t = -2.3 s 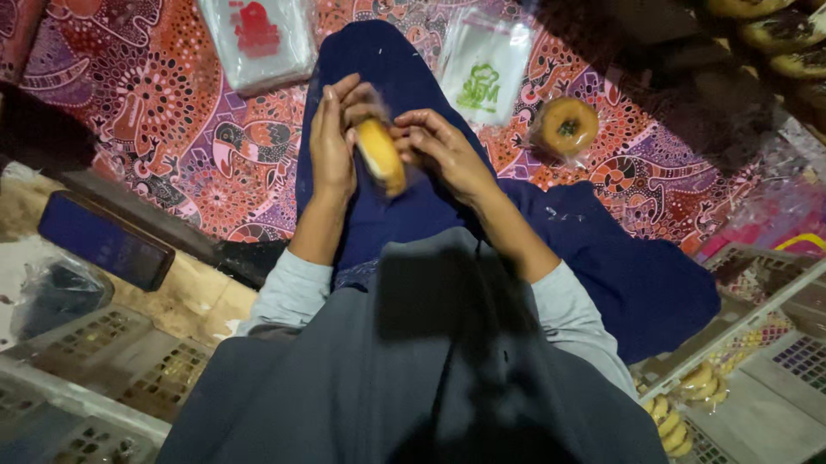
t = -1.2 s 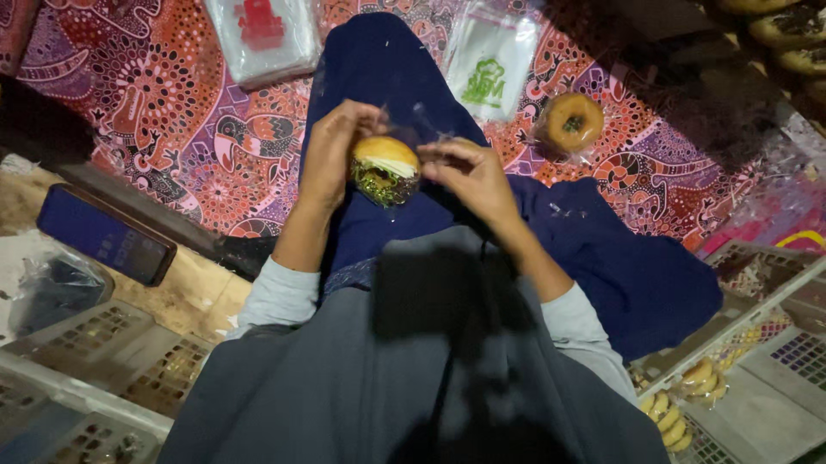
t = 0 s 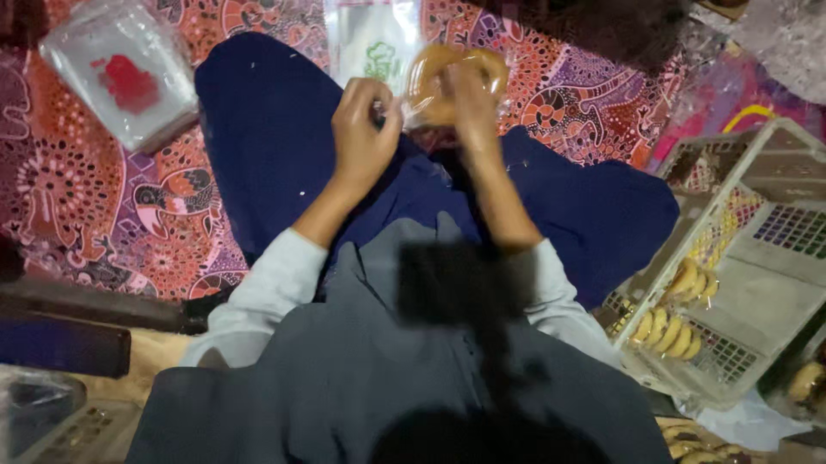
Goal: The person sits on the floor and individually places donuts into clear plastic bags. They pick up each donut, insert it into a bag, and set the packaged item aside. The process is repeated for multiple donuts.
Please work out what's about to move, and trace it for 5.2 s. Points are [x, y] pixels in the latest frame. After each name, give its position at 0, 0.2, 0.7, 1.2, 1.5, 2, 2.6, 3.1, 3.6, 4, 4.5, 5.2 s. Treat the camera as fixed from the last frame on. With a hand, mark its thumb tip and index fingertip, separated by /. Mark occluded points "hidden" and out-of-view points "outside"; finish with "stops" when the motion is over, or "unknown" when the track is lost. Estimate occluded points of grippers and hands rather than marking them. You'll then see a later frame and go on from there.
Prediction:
bagged donut: [454, 85] [489, 75] [429, 68] [716, 209] [714, 238] hidden hidden hidden hidden hidden hidden hidden
bagged donut: hidden hidden [447, 104] [720, 235] hidden hidden hidden hidden hidden hidden hidden hidden
clear bag with green logo: [374, 46] [374, 46] [374, 46] [374, 46] [374, 46] [396, 36] [443, 2] outside outside outside outside outside
left hand: [393, 103]/[383, 103] [443, 64]/[424, 53] [427, 61]/[431, 50] [560, 125]/[567, 95] [410, 32]/[400, 13] [374, 23]/[370, 13] outside outside outside outside [458, 2]/outside [438, 70]/[424, 25]
right hand: [455, 72]/[451, 63] [500, 68]/[510, 65] [479, 47]/[463, 48] [721, 236]/[725, 221] [704, 233]/[730, 226] [692, 156]/[693, 150] [461, 15]/outside [424, 20]/outside outside [419, 0]/outside outside [409, 2]/outside

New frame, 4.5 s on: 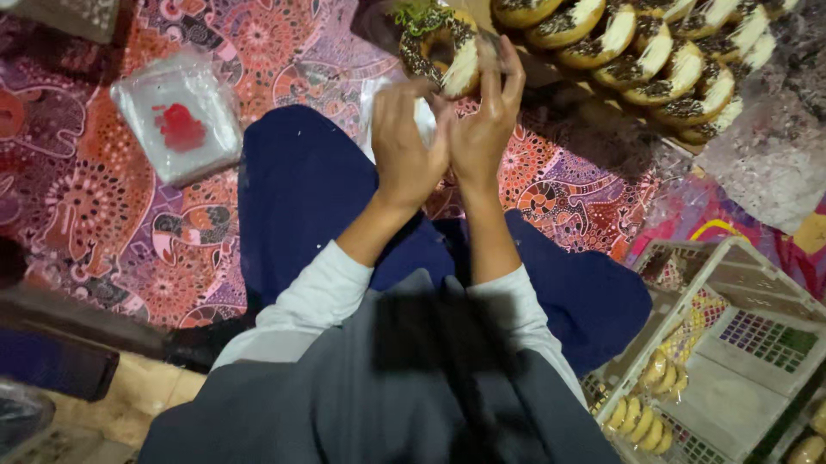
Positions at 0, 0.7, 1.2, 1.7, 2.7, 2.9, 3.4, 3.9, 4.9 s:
chocolate and cream donut: [440, 52] [395, 82] [317, 201] [311, 198] [304, 132] [328, 151] [471, 146] [474, 151] [481, 162]
clear bag with green logo: [436, 46] [391, 88] [295, 200] [284, 214] [291, 134] [324, 150] [471, 144] [475, 150] [481, 162]
clear bag with green logo: [396, 123] [396, 123] [396, 123] [396, 123] [396, 123] [396, 123] [407, 112] [423, 97] [426, 2]
left hand: [448, 123]/[426, 100] [427, 172]/[417, 139] [297, 169]/[310, 168] [290, 170]/[296, 160] [264, 150]/[272, 160] [294, 166]/[295, 172] [399, 102]/[401, 79] [419, 73]/[403, 27] outside
right hand: [442, 96]/[481, 38] [409, 115]/[434, 67] [338, 180]/[336, 178] [364, 132]/[354, 108] [363, 117]/[366, 132] [373, 155]/[384, 168] [490, 132]/[492, 128] [444, 81]/[442, 73] [528, 10]/outside

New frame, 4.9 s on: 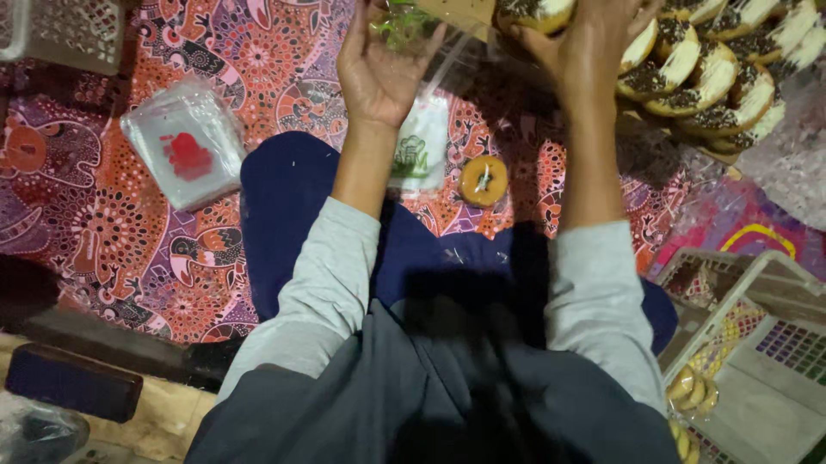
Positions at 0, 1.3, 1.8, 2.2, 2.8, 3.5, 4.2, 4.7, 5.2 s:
chocolate and cream donut: [534, 13] [298, 242] [312, 234] [311, 237] [306, 197] [485, 176] hidden hidden [482, 187]
clear bag with green logo: [410, 36] [284, 244] [295, 236] [303, 234] [300, 202] [482, 176] hidden hidden [481, 187]
clear bag with green logo: [416, 147] [416, 147] [416, 147] [416, 147] [416, 147] [412, 137] [426, 121] [462, 119] [416, 61]
left hand: [361, 14]/outside [274, 210]/[284, 204] [286, 222]/[292, 213] [245, 197]/[249, 170] [261, 221]/[275, 231] [404, 124]/[409, 96] [416, 97]/[409, 82] [439, 73]/[443, 63] [379, 36]/[406, 24]
right hand: [525, 33]/outside [296, 233]/[304, 229] [355, 161]/[345, 126] [344, 214]/[333, 197] [359, 183]/[367, 189] [498, 161]/[517, 152] [460, 128]/[466, 103] [473, 125]/[481, 99] [545, 95]/[614, 44]

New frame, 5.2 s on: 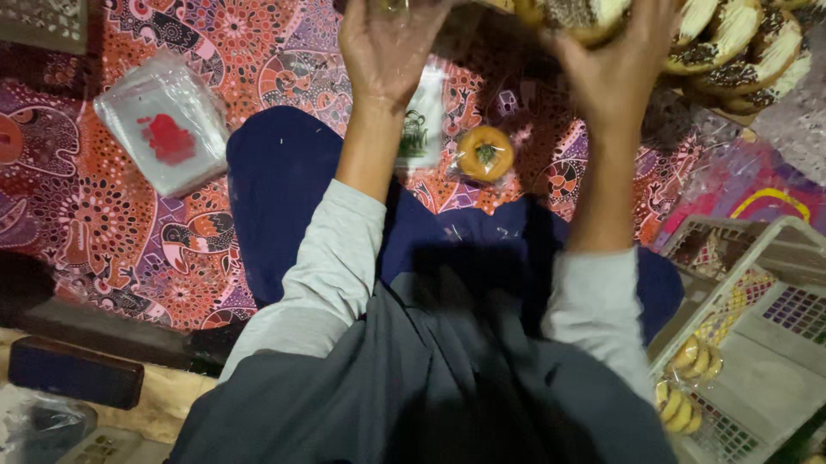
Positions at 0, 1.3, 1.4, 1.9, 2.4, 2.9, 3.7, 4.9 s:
chocolate and cream donut: [581, 15] [291, 218] [284, 255] [283, 253] [288, 255] [290, 221] [512, 154] [766, 265]
clear bag with green logo: [403, 18] [285, 217] [274, 252] [269, 257] [278, 254] [285, 227] [514, 156] [765, 264]
clear bag with green logo: [418, 119] [418, 119] [418, 119] [418, 119] [418, 119] [418, 119] [418, 119] [372, 75]
left hand: outside [297, 189]/[303, 178] [281, 195]/[289, 186] [289, 213]/[291, 203] [243, 194]/[272, 179] [263, 209]/[266, 226] [471, 132]/[461, 108] [356, 56]/[350, 51]
right hand: [548, 51]/outside [354, 182]/[354, 160] [325, 211]/[326, 203] [343, 161]/[329, 135] [341, 194]/[326, 179] [343, 185]/[360, 195] [498, 134]/[510, 112] [742, 245]/[791, 242]

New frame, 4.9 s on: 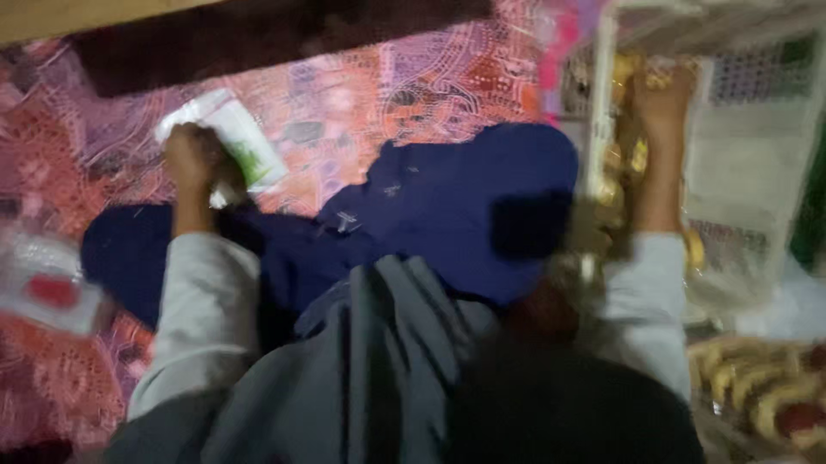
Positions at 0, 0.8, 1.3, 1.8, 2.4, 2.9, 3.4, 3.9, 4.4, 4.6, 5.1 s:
chocolate and cream donut: [635, 80] [599, 78] stops
chocolate and cream donut: hidden hidden hidden hidden [158, 63] [133, 99] [104, 307] [114, 283] [138, 265] [148, 248] [121, 272]
clear bag with green logo: [635, 80] [555, 88] [555, 88] [555, 88] [555, 88] [555, 88] hidden hidden hidden hidden hidden
clear bag with green logo: [230, 142] [218, 136] [195, 70] [205, 35] [196, 57] [175, 91] [145, 279] [152, 263] [167, 254] [173, 238] [151, 258]
left hand: [212, 136]/[204, 135] [208, 110]/[186, 93] [202, 85]/[165, 59] [155, 52]/[200, 19] [199, 71]/[223, 28] [295, 154]/[278, 144] [166, 257]/[173, 250] [179, 252]/[179, 248] [138, 260]/[132, 246] [179, 242]/[176, 231] [153, 248]/[170, 241]
right hand: [625, 75]/[675, 40] [242, 122]/[223, 85] [266, 117]/[233, 73] unknown

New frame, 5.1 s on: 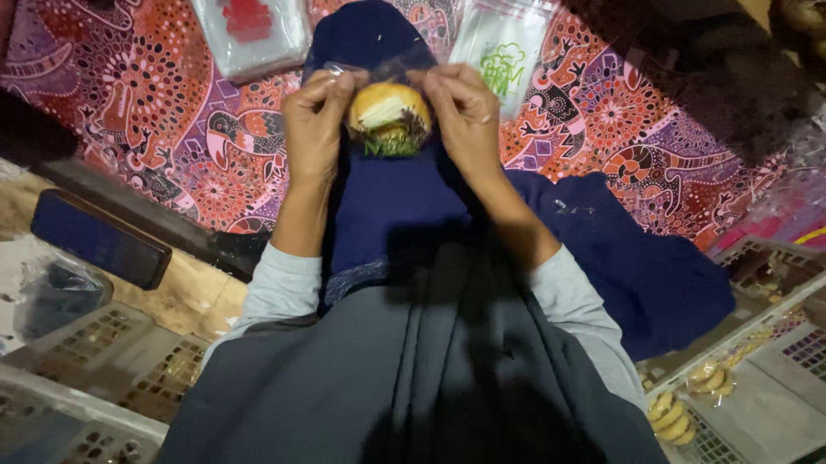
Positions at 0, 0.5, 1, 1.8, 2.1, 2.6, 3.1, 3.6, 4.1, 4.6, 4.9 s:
chocolate and cream donut: [388, 119] [399, 84] [551, 111] [564, 110] [573, 109] stops
chocolate and cream donut: hidden hidden hidden hidden hidden hidden [674, 48] outside [562, 26] [394, 150] [402, 151]
clear bag with green logo: [388, 108] [399, 84] [551, 111] [562, 112] [570, 112] stops
clear bag with green logo: [501, 57] [501, 57] [492, 50] outside [639, 27] outside [694, 30] [687, 6] [578, 37] [399, 137] [397, 151]
left hand: [351, 68]/[365, 73] [370, 96]/[366, 109] [487, 20]/[500, 3] outside [597, 36]/[603, 8] outside unknown
right hand: [429, 74]/[419, 70] [442, 97]/[455, 97] [575, 85]/[600, 69] [583, 3]/outside [600, 32]/outside unknown

